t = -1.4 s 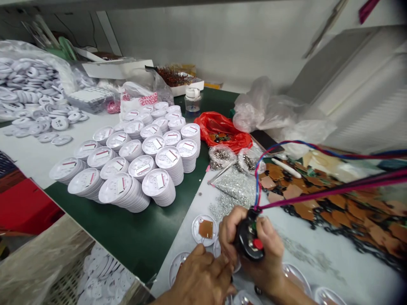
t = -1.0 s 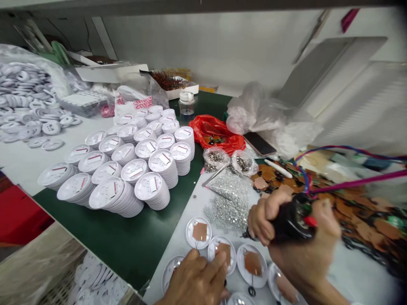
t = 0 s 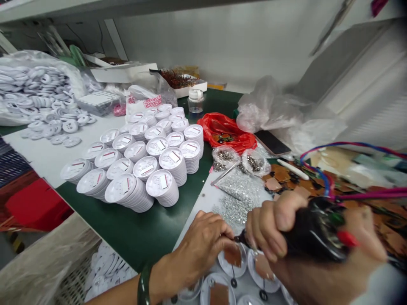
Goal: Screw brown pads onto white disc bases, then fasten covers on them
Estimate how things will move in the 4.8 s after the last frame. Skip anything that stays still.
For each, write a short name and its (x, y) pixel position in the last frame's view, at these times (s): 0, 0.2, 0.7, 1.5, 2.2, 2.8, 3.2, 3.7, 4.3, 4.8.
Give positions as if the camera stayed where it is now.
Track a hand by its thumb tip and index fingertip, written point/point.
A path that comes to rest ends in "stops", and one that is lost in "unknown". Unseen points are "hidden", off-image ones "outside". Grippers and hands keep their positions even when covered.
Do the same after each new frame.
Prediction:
black electric screwdriver: (305, 232) (295, 230) (263, 231) (220, 206) (211, 206) (210, 209) (240, 206) (252, 208) (241, 205) (258, 207)
left hand: (231, 240)/(229, 246) (223, 239)/(224, 246) (211, 232)/(208, 251) (218, 263)/(215, 240) (215, 264)/(215, 237) (212, 263)/(214, 238) (209, 257)/(213, 235) (212, 235)/(217, 234) (212, 225)/(216, 221) (218, 227)/(223, 221)
right hand: (379, 208)/(293, 233) (356, 194)/(284, 230) (314, 184)/(250, 227) (241, 179)/(211, 209) (221, 186)/(200, 209) (225, 186)/(201, 211) (256, 183)/(230, 205) (271, 187)/(237, 210) (262, 183)/(234, 204) (279, 183)/(242, 206)

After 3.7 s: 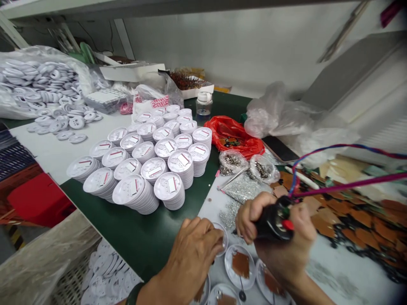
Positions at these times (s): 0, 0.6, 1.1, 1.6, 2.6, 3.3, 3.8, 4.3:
black electric screwdriver: (273, 221) (259, 216) (280, 221) (301, 233) (205, 278) (300, 251) (322, 256) (350, 255)
left hand: (220, 243)/(224, 243) (219, 232)/(223, 228) (226, 234)/(231, 228) (230, 243)/(230, 247) outside/(198, 301) unknown
right hand: (296, 199)/(256, 221) (282, 194)/(250, 215) (305, 196)/(261, 218) (362, 197)/(294, 230) (209, 255)/(183, 283) (339, 235)/(280, 250) (372, 236)/(302, 249) outside/(330, 248)

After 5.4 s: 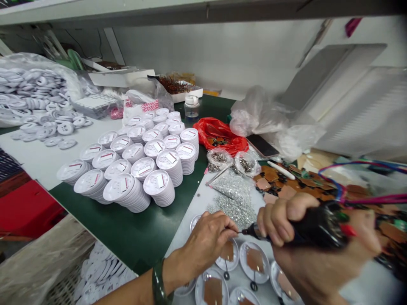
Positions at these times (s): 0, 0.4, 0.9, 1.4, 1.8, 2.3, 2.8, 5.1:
black electric screwdriver: (310, 228) (317, 231) (320, 235) (317, 233) (325, 233) (324, 235) (326, 270) (288, 233)
left hand: (233, 232)/(237, 237) (231, 233)/(235, 239) (230, 231)/(234, 234) (232, 235)/(239, 239) (229, 227)/(237, 228) (235, 233)/(237, 235) (230, 248)/(235, 258) (211, 283)/(221, 285)
right hand: (368, 204)/(303, 222) (396, 208)/(311, 225) (405, 217)/(313, 229) (400, 215)/(311, 228) outside/(314, 227) outside/(317, 230) outside/(306, 258) (322, 215)/(273, 229)

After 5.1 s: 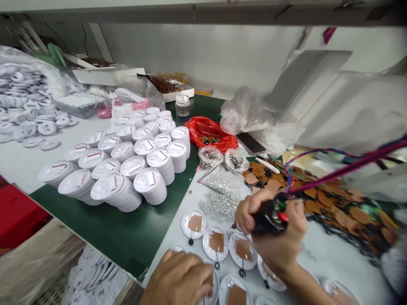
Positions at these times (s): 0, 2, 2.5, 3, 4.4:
black electric screwdriver: (268, 218) (282, 302) (319, 288) (266, 217) outside
left hand: (202, 273)/(212, 274) (235, 292)/outside unknown
right hand: (295, 199)/(255, 215) (307, 278)/(263, 303) (358, 271)/(286, 279) (297, 196)/(255, 214) unknown

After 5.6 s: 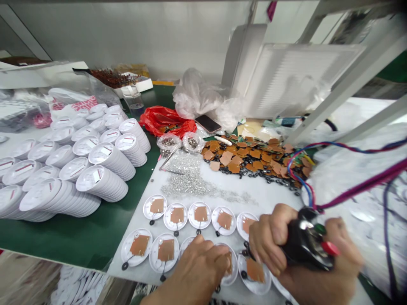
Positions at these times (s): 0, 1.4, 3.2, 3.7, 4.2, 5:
black electric screwdriver: (303, 242) (311, 249) (238, 257) (287, 205) (242, 176) (252, 172)
right hand: (336, 213)/(286, 245) (346, 218)/(291, 251) (244, 240)/(219, 266) (323, 184)/(266, 207) (260, 155)/(232, 173) (280, 150)/(245, 171)

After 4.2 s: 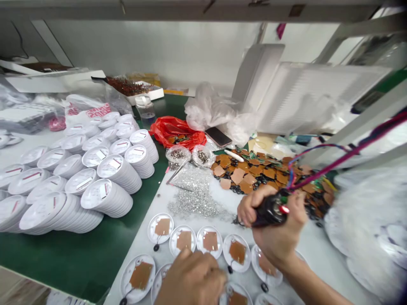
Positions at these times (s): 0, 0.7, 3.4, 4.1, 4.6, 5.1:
black electric screwdriver: (268, 211) (283, 210) hidden (301, 221) (360, 242) outside
right hand: (291, 189)/(255, 205) (321, 189)/(273, 207) unknown

